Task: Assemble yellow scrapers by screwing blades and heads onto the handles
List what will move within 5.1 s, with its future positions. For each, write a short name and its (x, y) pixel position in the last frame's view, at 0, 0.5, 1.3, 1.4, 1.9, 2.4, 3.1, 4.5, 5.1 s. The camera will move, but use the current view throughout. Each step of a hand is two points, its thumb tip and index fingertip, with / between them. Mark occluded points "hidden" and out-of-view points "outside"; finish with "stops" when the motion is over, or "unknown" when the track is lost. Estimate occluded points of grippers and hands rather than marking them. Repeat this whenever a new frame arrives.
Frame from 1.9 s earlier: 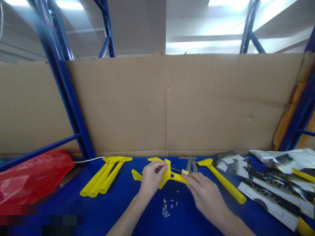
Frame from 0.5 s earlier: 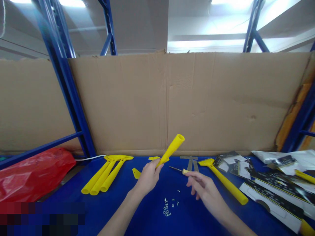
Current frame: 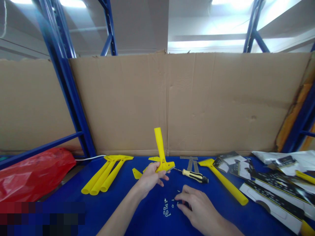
yellow scraper with blade: (161, 152) (162, 154) (165, 156) (166, 156) (167, 155) (167, 156) (169, 156) (158, 154) (155, 154)
black and cream screwdriver: (191, 175) (191, 175) (191, 175) hidden hidden hidden hidden (189, 174) (195, 161)
small metal screw: (177, 203) (179, 192) (176, 177) (175, 174) (172, 172) (173, 172) hidden hidden hidden
left hand: (170, 171)/(169, 167) (169, 174)/(170, 170) (173, 175)/(173, 172) (173, 175)/(174, 172) (174, 176)/(175, 172) (172, 177)/(175, 173) (172, 177)/(175, 173) (169, 170)/(167, 169) (166, 167)/(164, 166)
right hand: (181, 203)/(174, 204) (181, 195)/(178, 201) (177, 176)/(174, 181) (177, 173)/(173, 178) (175, 170)/(172, 173) (175, 170)/(173, 174) (175, 171)/(175, 168) (191, 174)/(189, 170) (197, 161)/(195, 157)

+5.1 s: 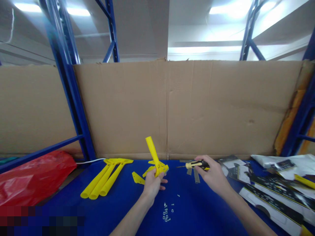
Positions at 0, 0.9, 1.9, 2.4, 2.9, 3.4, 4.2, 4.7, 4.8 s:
black and cream screwdriver: (194, 165) (187, 168) (184, 170) stops
right hand: (197, 165)/(195, 161) (190, 168)/(188, 167) (187, 170)/(185, 167) (191, 172)/(187, 163) (190, 169)/(188, 159) (190, 167)/(189, 159) (193, 169)/(190, 157) (193, 173)/(189, 157) (192, 170)/(188, 158)

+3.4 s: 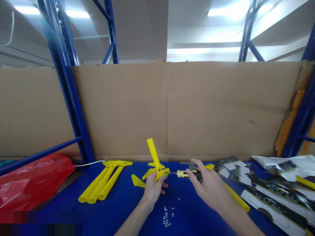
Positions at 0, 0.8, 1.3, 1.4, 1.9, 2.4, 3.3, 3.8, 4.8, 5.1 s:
right hand: (190, 169)/(189, 161) (193, 171)/(190, 158) (194, 175)/(189, 159) (192, 173)/(189, 160) (192, 175)/(188, 158) (191, 179)/(188, 158) (189, 177)/(184, 165) (190, 176)/(186, 161) (189, 175)/(186, 160) (192, 177)/(187, 158)

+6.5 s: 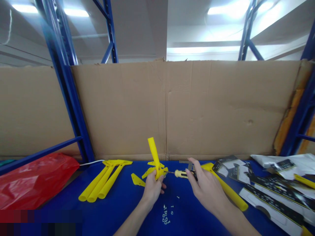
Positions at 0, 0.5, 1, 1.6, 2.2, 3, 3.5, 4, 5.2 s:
right hand: (188, 170)/(187, 159) (190, 169)/(188, 165) (191, 173)/(185, 163) (189, 171)/(187, 163) (186, 175)/(184, 168) (189, 169)/(188, 173) (187, 175)/(186, 178) (188, 178)/(186, 178) (187, 174)/(188, 176)

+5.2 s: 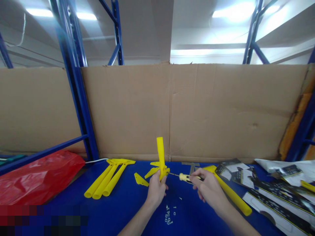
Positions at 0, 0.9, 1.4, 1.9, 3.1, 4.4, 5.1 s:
yellow scraper with blade: (162, 159) (153, 157) (156, 157) (158, 159) (187, 172) (230, 182) (230, 183)
black and cream screwdriver: (188, 179) (190, 173) (183, 185) (181, 189) stops
yellow scraper handle: (116, 178) (116, 178) (116, 178) (116, 178) (116, 178) (115, 178) (123, 178)
left hand: (168, 175)/(166, 174) (163, 166)/(162, 168) (168, 167)/(166, 172) (170, 169)/(162, 167) (164, 160)/(168, 166) (131, 170)/(131, 167) (128, 170)/(130, 166)
right hand: (190, 176)/(191, 178) (192, 171)/(193, 173) (186, 188)/(182, 181) (187, 193)/(180, 187) (192, 175)/(186, 166) (212, 171)/(209, 166) (197, 180)/(195, 179)

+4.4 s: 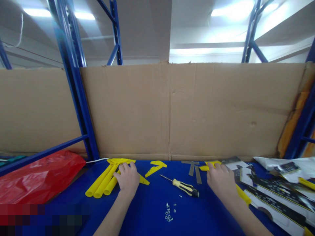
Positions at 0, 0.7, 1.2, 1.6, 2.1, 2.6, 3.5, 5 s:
yellow scraper handle: (116, 178) (123, 177) (135, 170) (146, 168) (152, 172) (158, 182) (164, 188) (186, 199)
flat metal scraper blade: (198, 175) (198, 175) (197, 173) (197, 172) (191, 169) (186, 171) (188, 172) (180, 169)
left hand: (131, 169)/(131, 167) (128, 169)/(130, 165) (140, 164)/(139, 158) (149, 160)/(148, 157) (158, 159)/(155, 163) (164, 163)/(164, 168) (174, 169)/(172, 176) (183, 173)/(183, 182)
right hand: (211, 169)/(209, 165) (197, 178)/(194, 178) (207, 179)/(200, 176) (209, 179)/(201, 170) (197, 173)/(191, 169) (190, 176)/(190, 174) (187, 173)/(190, 165) (183, 169)/(184, 168)

